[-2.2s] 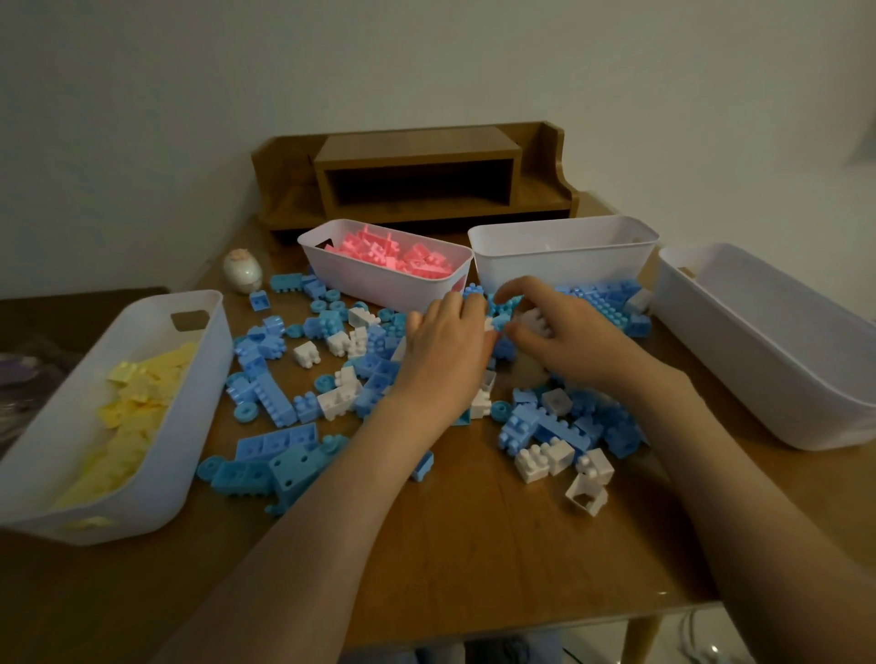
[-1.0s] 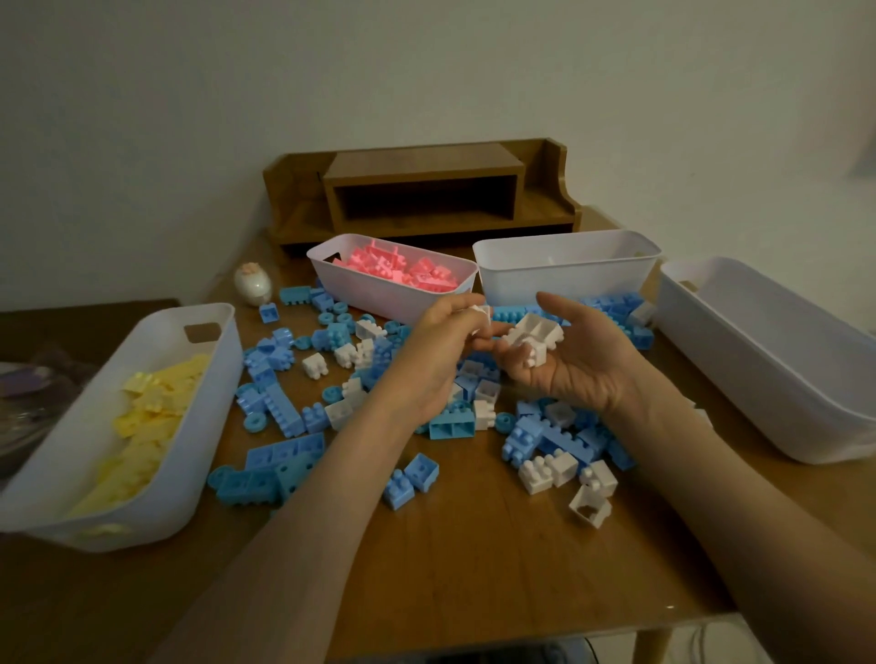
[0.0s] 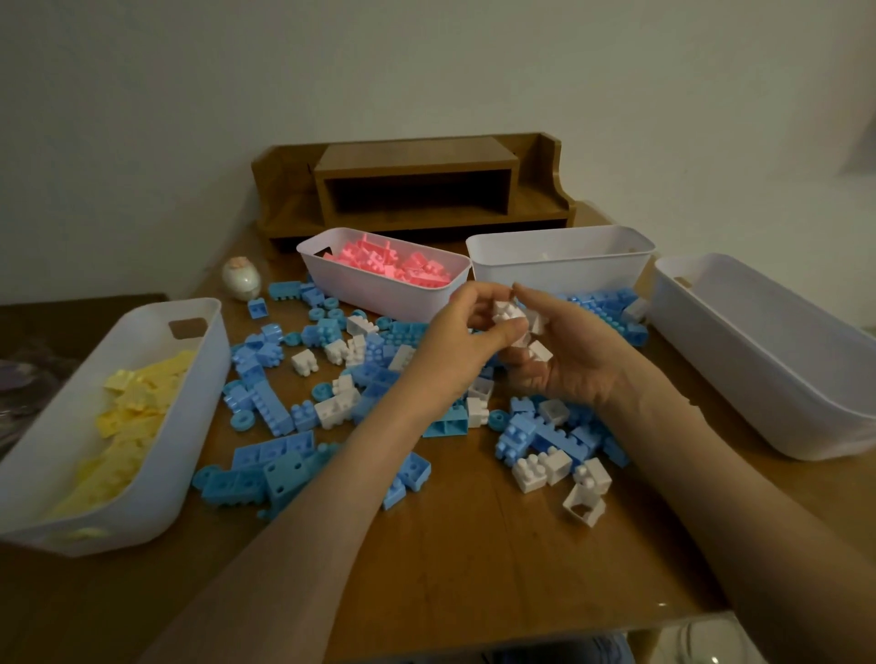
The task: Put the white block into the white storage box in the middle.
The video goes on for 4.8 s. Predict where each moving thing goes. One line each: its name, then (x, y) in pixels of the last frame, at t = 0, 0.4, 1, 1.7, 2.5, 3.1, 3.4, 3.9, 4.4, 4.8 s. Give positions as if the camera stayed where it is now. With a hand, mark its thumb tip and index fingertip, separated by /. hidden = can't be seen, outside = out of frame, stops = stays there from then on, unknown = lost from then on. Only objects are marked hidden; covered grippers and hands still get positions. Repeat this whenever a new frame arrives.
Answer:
handful of white blocks: (520, 329) (517, 334) (521, 334) (510, 323) (503, 240) hidden hidden hidden hidden hidden
left hand: (521, 316)/(514, 292) (517, 317)/(510, 289) (494, 296)/(504, 288) (473, 309)/(482, 295) (468, 252)/(488, 249) (430, 316)/(442, 277) (307, 358)/(310, 318) (326, 342)/(320, 328) (324, 336)/(320, 323) (314, 347)/(329, 329)
right hand: (504, 291)/(480, 316) (497, 306)/(475, 316) (497, 305)/(479, 311) (478, 332)/(475, 314) (508, 242)/(496, 226) (453, 287)/(444, 251) (360, 362)/(344, 339) (350, 349)/(336, 325) (329, 404)/(335, 364) (328, 404)/(328, 395)

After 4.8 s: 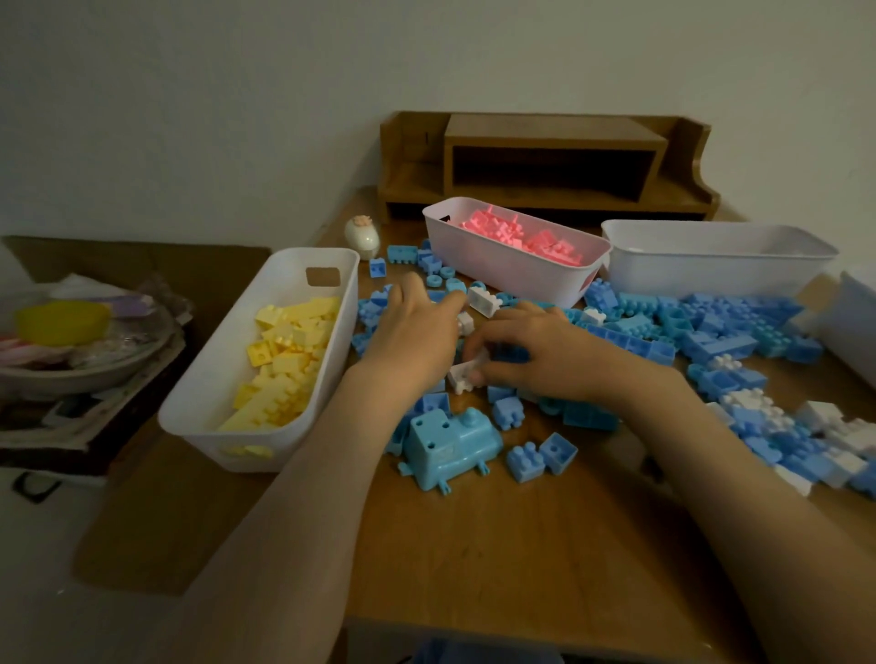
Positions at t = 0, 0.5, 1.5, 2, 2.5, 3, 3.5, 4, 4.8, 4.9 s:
bunch of white blocks: (464, 359) (481, 347) (499, 352) (499, 350) (500, 350) (503, 344) (504, 338) (496, 324) (497, 286) (510, 291)
left hand: (445, 311)/(458, 295) (463, 312)/(456, 303) (488, 328)/(487, 315) (499, 346)/(491, 346) (507, 348)/(493, 344) (497, 333)/(489, 333) (498, 327)/(486, 325) (494, 330)/(490, 305) (497, 273)/(494, 249) (506, 275)/(504, 251)
right hand: (462, 368)/(459, 360) (508, 319)/(486, 309) (511, 326)/(503, 316) (525, 327)/(507, 320) (527, 319)/(520, 309) (532, 328)/(497, 315) (512, 318)/(513, 309) (499, 321)/(506, 317) (520, 292)/(499, 286) (522, 285)/(496, 287)

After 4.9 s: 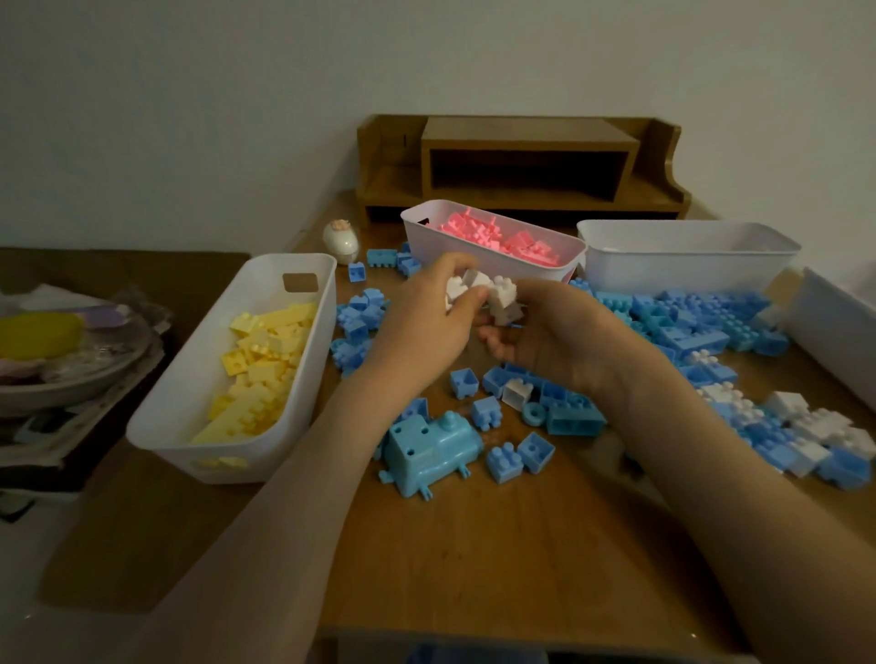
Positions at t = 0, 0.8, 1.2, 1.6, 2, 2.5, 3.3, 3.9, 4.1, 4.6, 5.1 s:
bunch of white blocks: (486, 293) (504, 302) (507, 296) (508, 296) (492, 318) (555, 251) (661, 220) hidden hidden hidden hidden
white building block: hidden hidden hidden hidden hidden (790, 311) (777, 311) (768, 311) (761, 313) (742, 321) (736, 323)
left hand: (481, 278)/(479, 254) (495, 288)/(501, 269) (493, 283)/(494, 261) (491, 290)/(499, 248) (468, 312)/(487, 264) (532, 239)/(537, 214) (648, 235)/(653, 204) (620, 354)/(616, 346) (620, 343)/(614, 342) (620, 340)/(612, 343) (631, 330)/(621, 330)
right hand: (498, 287)/(472, 290) (499, 279)/(453, 286) (497, 273)/(450, 275) (503, 259)/(453, 270) (475, 297)/(461, 290) (562, 237)/(542, 249) (661, 219)/(649, 209) (730, 335)/(724, 324) (717, 294)/(740, 299) (703, 315)/(705, 298) (699, 339)/(680, 297)

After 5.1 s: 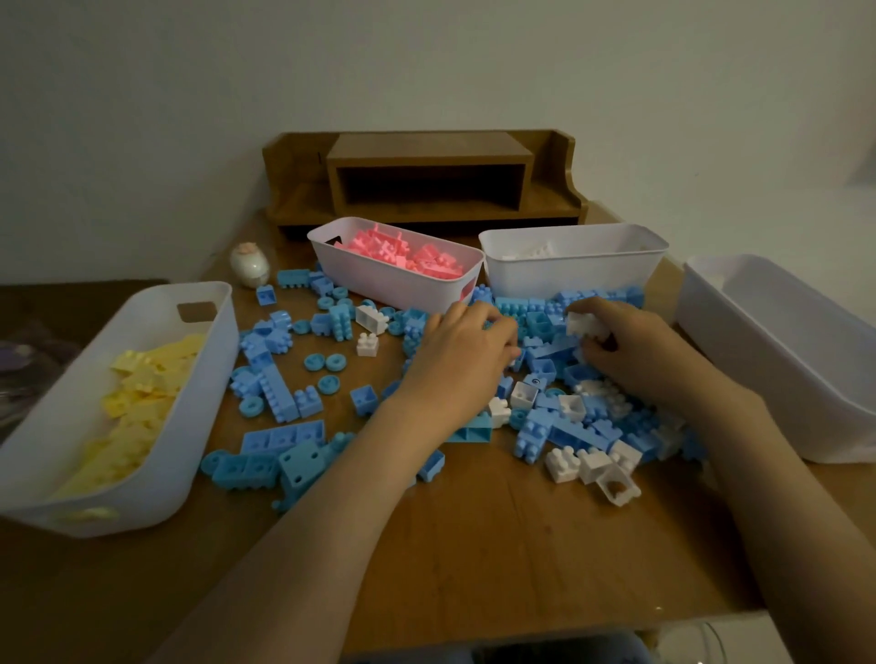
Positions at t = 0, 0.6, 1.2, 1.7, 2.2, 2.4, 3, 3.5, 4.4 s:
white building block: (586, 324) (530, 285) (577, 220) hidden hidden hidden hidden hidden hidden
few small white blocks: (367, 345) (367, 345) (367, 345) (367, 345) (367, 345) (369, 345) (375, 347) (380, 348) (399, 387)
few white blocks: (371, 319) (371, 319) (371, 319) (371, 319) (371, 319) (384, 319) (427, 321) (465, 322) (472, 346)
left hand: (516, 335)/(511, 334) (524, 299)/(518, 302) (534, 244)/(533, 254) (543, 243)/(568, 231) (475, 301)/(469, 250) (378, 337)/(386, 318) (370, 347)/(345, 330) (390, 329)/(375, 350) (437, 407)/(412, 389)
right hand: (581, 337)/(565, 300) (508, 302)/(493, 297) (563, 232)/(571, 229) (565, 252)/(564, 253) (499, 282)/(496, 235) (441, 318)/(425, 281) (371, 336)/(371, 324) (400, 349)/(372, 326) (444, 378)/(442, 360)

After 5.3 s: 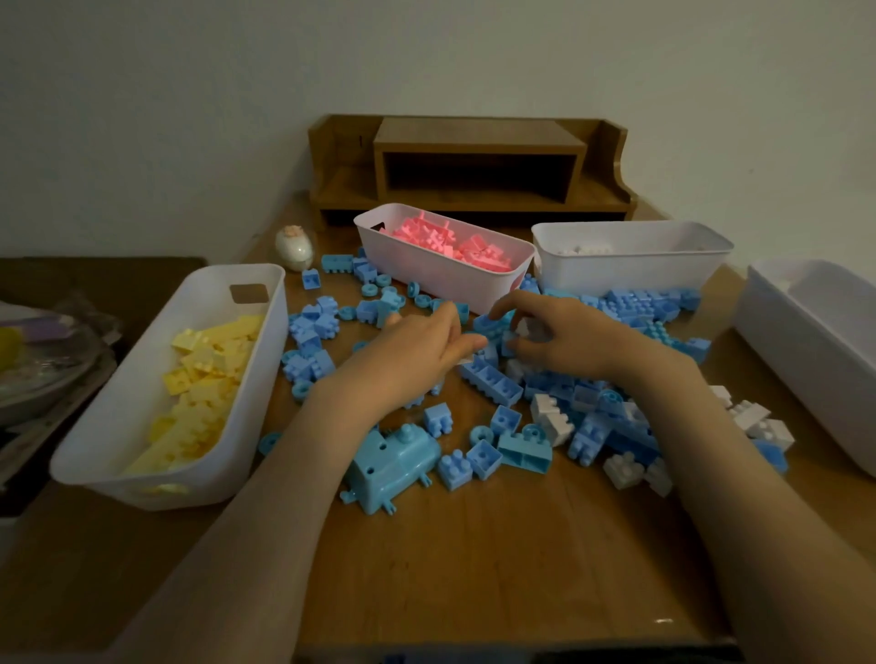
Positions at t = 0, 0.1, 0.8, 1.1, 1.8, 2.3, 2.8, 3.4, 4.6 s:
few small white blocks: (462, 355) (463, 353) (466, 332) (453, 341) (461, 350) (454, 342) (457, 341) (563, 199) hidden
few white blocks: (526, 329) (529, 327) (525, 338) (534, 320) (547, 340) (558, 308) (554, 308) (634, 229) hidden
left hand: (485, 327)/(454, 339) (482, 321)/(451, 336) (468, 323)/(475, 326) (483, 337)/(454, 345) (485, 348)/(495, 339) (475, 335)/(483, 322) (477, 334)/(489, 317) (589, 192)/(573, 199) (525, 316)/(528, 308)
right hand: (504, 338)/(487, 315) (499, 341)/(493, 314) (494, 361)/(486, 335) (500, 319)/(491, 326) (513, 364)/(518, 361) (546, 318)/(529, 284) (534, 309)/(521, 310) (627, 194)/(634, 188) (579, 399)/(559, 385)

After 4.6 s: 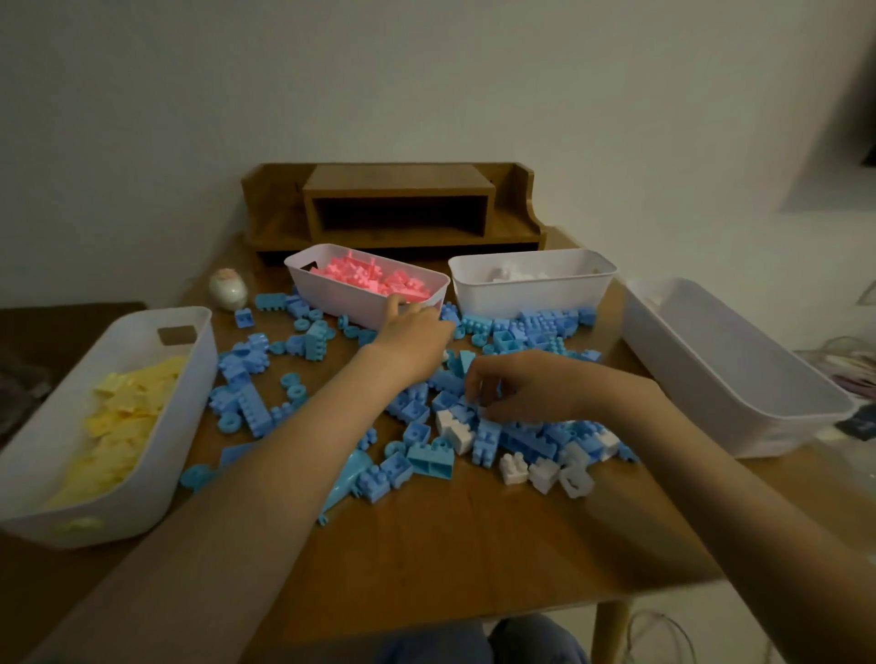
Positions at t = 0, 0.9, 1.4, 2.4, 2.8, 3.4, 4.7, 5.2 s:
small white block cluster: (454, 431) (454, 431) (454, 431) hidden hidden (462, 395) (438, 391) (456, 355)
long white block: hidden hidden hidden hidden hidden (493, 408) (494, 394) (505, 354)
left hand: (440, 340)/(444, 333) (505, 258)/(503, 245) (512, 276)/(520, 256) (480, 389)/(429, 375) (463, 380)/(446, 383) (466, 386)/(458, 391) (437, 375)/(450, 381) (444, 342)/(452, 350)
right hand: (479, 410)/(463, 399) (555, 265)/(552, 259) (566, 279)/(544, 251) (574, 368)/(563, 340) (516, 379)/(509, 369) (519, 361)/(496, 350) (501, 389)/(494, 377) (511, 356)/(506, 350)

